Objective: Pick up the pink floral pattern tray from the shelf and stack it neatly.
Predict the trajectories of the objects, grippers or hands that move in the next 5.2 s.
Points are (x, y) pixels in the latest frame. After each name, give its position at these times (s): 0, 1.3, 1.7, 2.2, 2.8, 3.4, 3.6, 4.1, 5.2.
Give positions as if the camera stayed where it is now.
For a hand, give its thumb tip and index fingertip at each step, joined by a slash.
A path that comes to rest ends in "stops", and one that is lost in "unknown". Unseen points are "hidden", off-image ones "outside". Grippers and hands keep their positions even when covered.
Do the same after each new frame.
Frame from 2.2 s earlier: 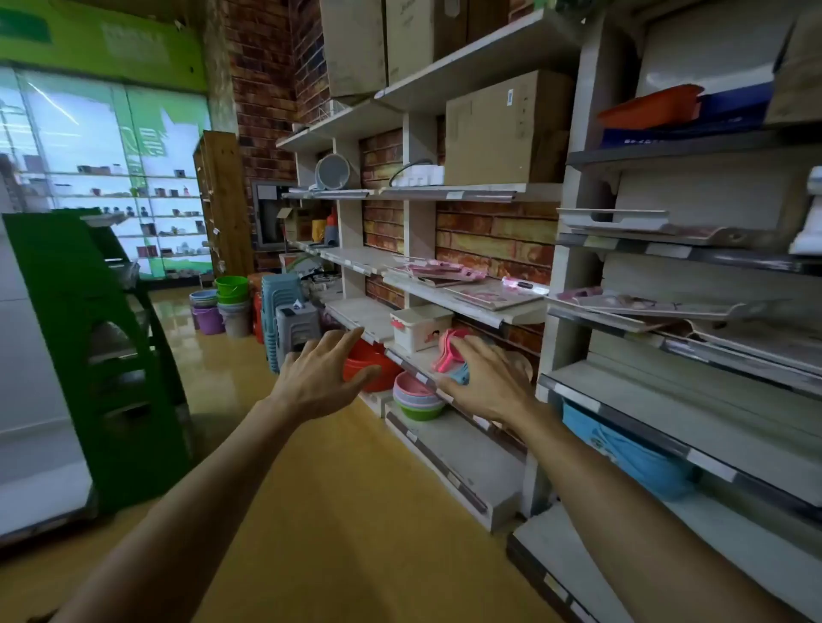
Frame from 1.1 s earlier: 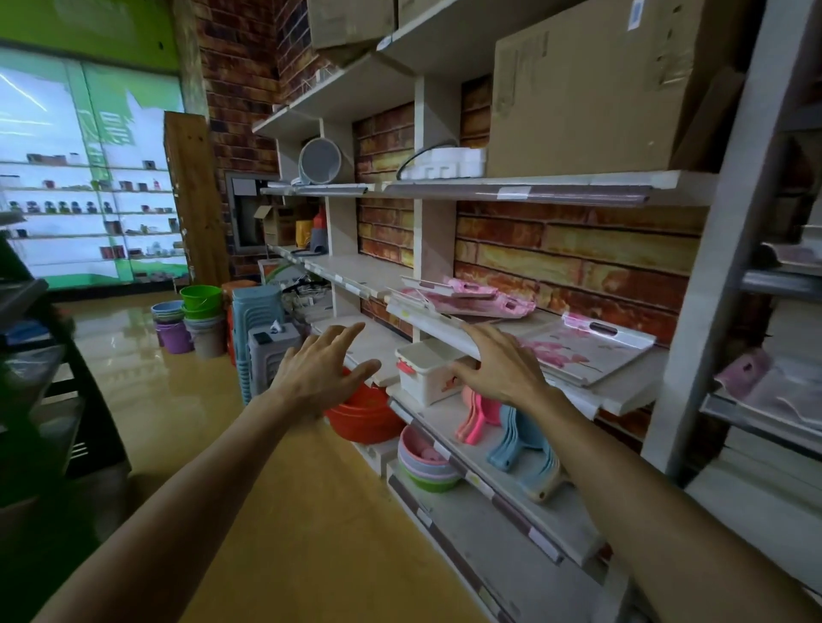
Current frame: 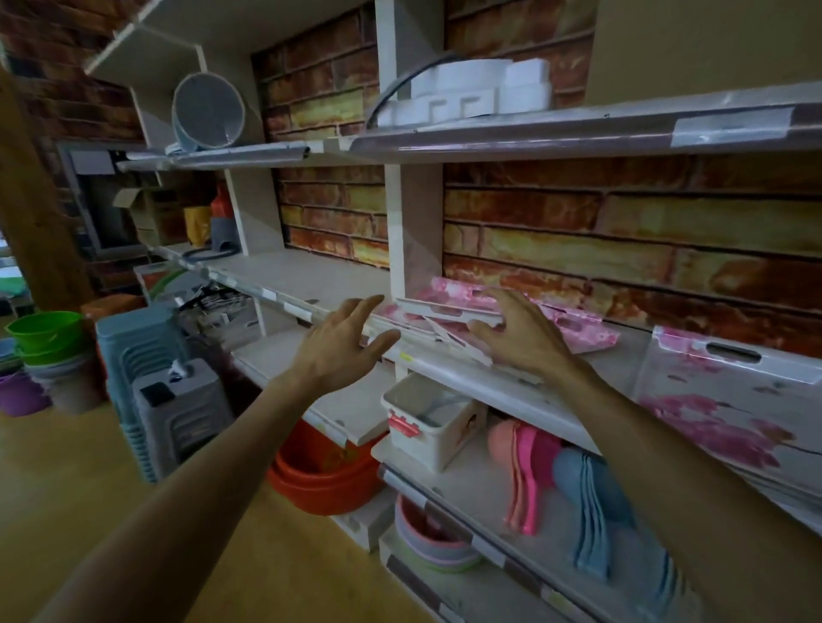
small pink floral tray: (450, 306) (470, 315) (472, 291) (486, 275) (514, 321) (512, 337) (511, 338) (500, 316) (423, 294)
small pink floral tray: (559, 337) (559, 337) (559, 337) (559, 337) (491, 377) hidden hidden hidden hidden
left hand: (398, 327)/(383, 293) (418, 280)/(419, 291) (425, 267)/(429, 273) (441, 251)/(442, 263) (481, 296)/(468, 295) (484, 314)/(475, 309) (484, 316)/(475, 314) (479, 295)/(461, 300) (402, 282)/(396, 291)
right hand: (470, 322)/(484, 289) (494, 303)/(505, 305) (503, 285)/(501, 285) (517, 265)/(513, 277) (558, 321)/(551, 335) (561, 344)/(555, 357) (560, 345)/(554, 360) (555, 328)/(544, 342) (467, 297)/(464, 305)

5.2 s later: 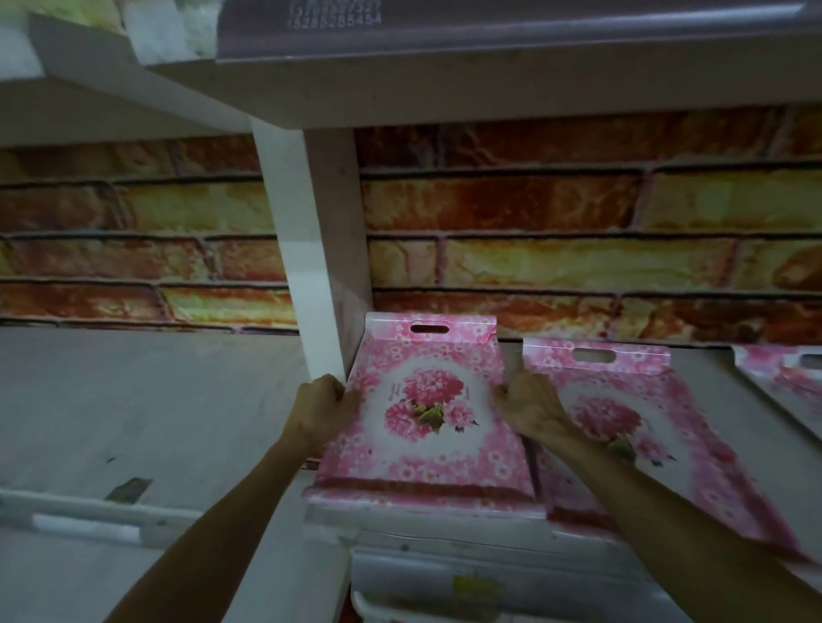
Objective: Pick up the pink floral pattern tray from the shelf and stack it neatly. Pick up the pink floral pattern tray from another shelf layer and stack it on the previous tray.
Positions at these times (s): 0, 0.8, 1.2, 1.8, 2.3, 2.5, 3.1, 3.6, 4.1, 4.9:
small pink floral tray: (428, 407) (434, 415) (455, 415) (455, 415) (455, 415) (455, 415) hidden hidden hidden hidden
small pink floral tray: (623, 434) (623, 434) (623, 434) (625, 419) (566, 367) (505, 355) (420, 400) (422, 408) (444, 400) (444, 400)
left hand: (354, 382)/(344, 402) (380, 362)/(370, 379) (525, 366)/(524, 384) (559, 364)/(562, 371) (500, 308)/(512, 314) (444, 298)/(452, 302) (355, 388)/(359, 373) (353, 391)/(361, 394) (463, 374)/(462, 388) outside
right hand: (499, 381)/(511, 403) (556, 374)/(572, 403) (685, 403)/(699, 426) (743, 460)/(759, 481) (679, 394)/(687, 442) (599, 380)/(611, 409) (507, 402)/(516, 423) (502, 409)/(513, 423) (641, 368)/(655, 398) unknown

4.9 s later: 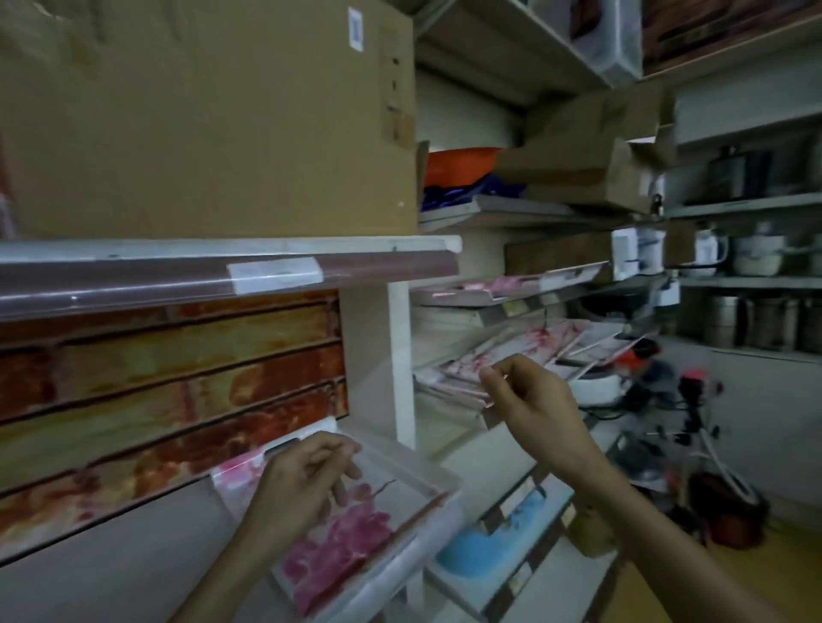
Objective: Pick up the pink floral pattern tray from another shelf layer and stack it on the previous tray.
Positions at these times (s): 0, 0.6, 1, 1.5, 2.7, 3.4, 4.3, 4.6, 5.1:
large pink peony tray: (514, 283) (514, 283) (510, 281) (531, 277) (648, 385) (480, 481) (306, 485) (309, 502) (321, 515)
left hand: (346, 450)/(358, 456) (487, 334)/(493, 334) (512, 305)/(518, 305) (516, 286)/(525, 297) (591, 367)/(588, 361) (437, 489)/(437, 472) (242, 504)/(229, 502) (244, 516)/(234, 516) (252, 534)/(244, 534)
right hand: (484, 369)/(495, 396) (578, 273)/(574, 287) (556, 253)/(549, 275) (586, 263)/(583, 267) (748, 350)/(726, 381) (553, 421)/(566, 450) (383, 439)/(371, 440) (379, 457)/(373, 461) (392, 464)/(392, 466)

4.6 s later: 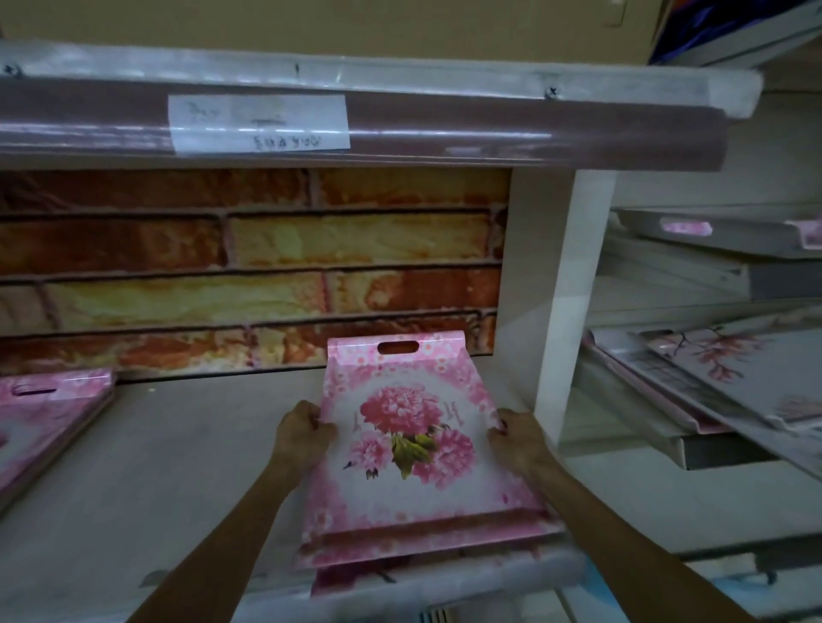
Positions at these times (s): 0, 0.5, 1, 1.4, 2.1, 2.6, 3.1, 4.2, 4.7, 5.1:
large pink peony tray: (411, 437) (419, 456) (432, 436) stops
large pink peony tray: (732, 231) (732, 231) (732, 231) (732, 231) outside outside outside (568, 409) (440, 392) (410, 390)
left hand: (331, 427)/(323, 423) (337, 446)/(327, 444) (429, 354)/(435, 354) (705, 256)/(722, 252) outside outside outside (528, 401)/(536, 401) (371, 406)/(376, 437) (343, 419)/(335, 411)
right hand: (496, 430)/(489, 429) (510, 445)/(507, 450) (588, 377)/(578, 368) (784, 355)/(767, 352) outside outside outside (800, 382)/(764, 385) (602, 412)/(586, 395) (548, 451)/(529, 425)

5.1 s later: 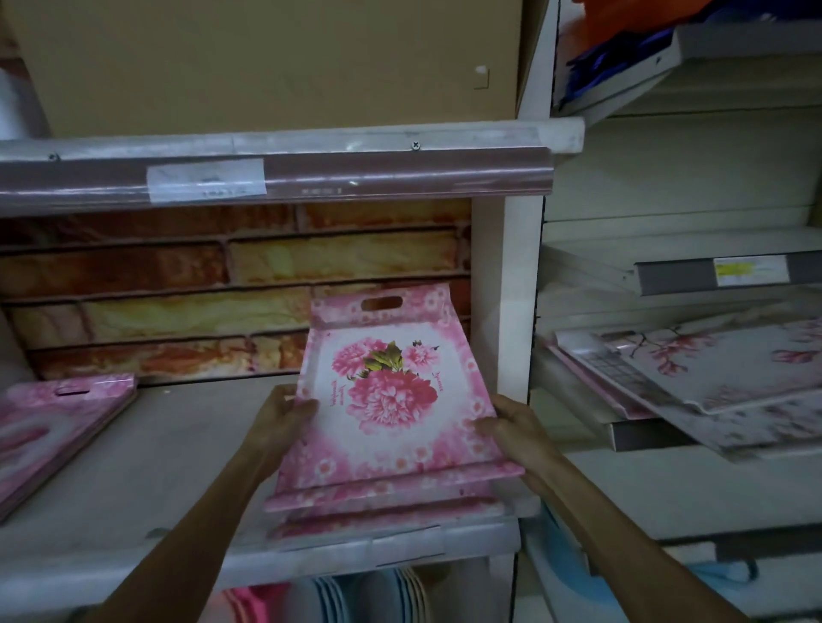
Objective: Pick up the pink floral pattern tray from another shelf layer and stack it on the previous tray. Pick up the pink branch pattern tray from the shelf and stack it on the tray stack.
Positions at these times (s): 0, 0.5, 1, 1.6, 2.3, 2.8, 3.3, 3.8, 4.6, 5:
large pink peony tray: (385, 388) (389, 429) (385, 437) (377, 419) stops
pink branch pattern tray: (726, 360) (726, 360) (726, 360) (726, 360) (779, 348) (778, 342) outside outside (758, 465) (568, 430)
left hand: (310, 405)/(304, 399) (311, 441)/(312, 447) (312, 446)/(311, 449) (591, 391)/(597, 390) (686, 387)/(711, 389) (735, 379)/(773, 383) outside outside (631, 377)/(639, 373) (475, 378)/(484, 372)
right hand: (476, 429)/(464, 408) (472, 466)/(453, 449) (487, 451)/(476, 456) (739, 396)/(725, 389) outside outside outside outside outside (728, 388)/(698, 396)

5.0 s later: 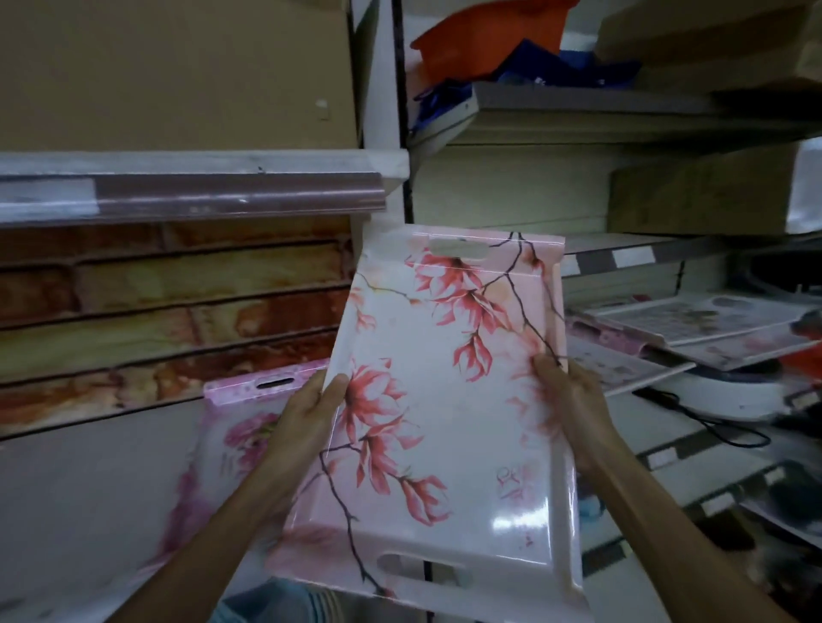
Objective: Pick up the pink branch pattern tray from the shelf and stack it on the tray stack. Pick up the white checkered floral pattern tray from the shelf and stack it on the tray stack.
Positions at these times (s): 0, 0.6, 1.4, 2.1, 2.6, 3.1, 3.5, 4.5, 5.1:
pink branch pattern tray: (437, 411) (314, 409) (286, 433) (283, 450) (268, 449) stops
white checkered floral tray: (604, 364) (604, 364) (604, 364) (604, 364) (604, 364) (600, 351) (647, 346) (588, 419) (426, 444)
left hand: (345, 375)/(355, 370) (202, 403)/(219, 408) (203, 441)/(201, 450) (201, 461)/(196, 462) (338, 389)/(346, 381) (544, 384)/(546, 393) (544, 388)/(547, 376) (450, 427)/(458, 444) (276, 483)/(298, 498)
right hand: (533, 357)/(518, 367) (396, 395)/(388, 386) (367, 453)/(351, 456) (374, 443)/(362, 454) (490, 363)/(479, 366) (615, 310)/(608, 315) (642, 312)/(644, 316) (575, 351)/(561, 365) (440, 343)/(424, 362)

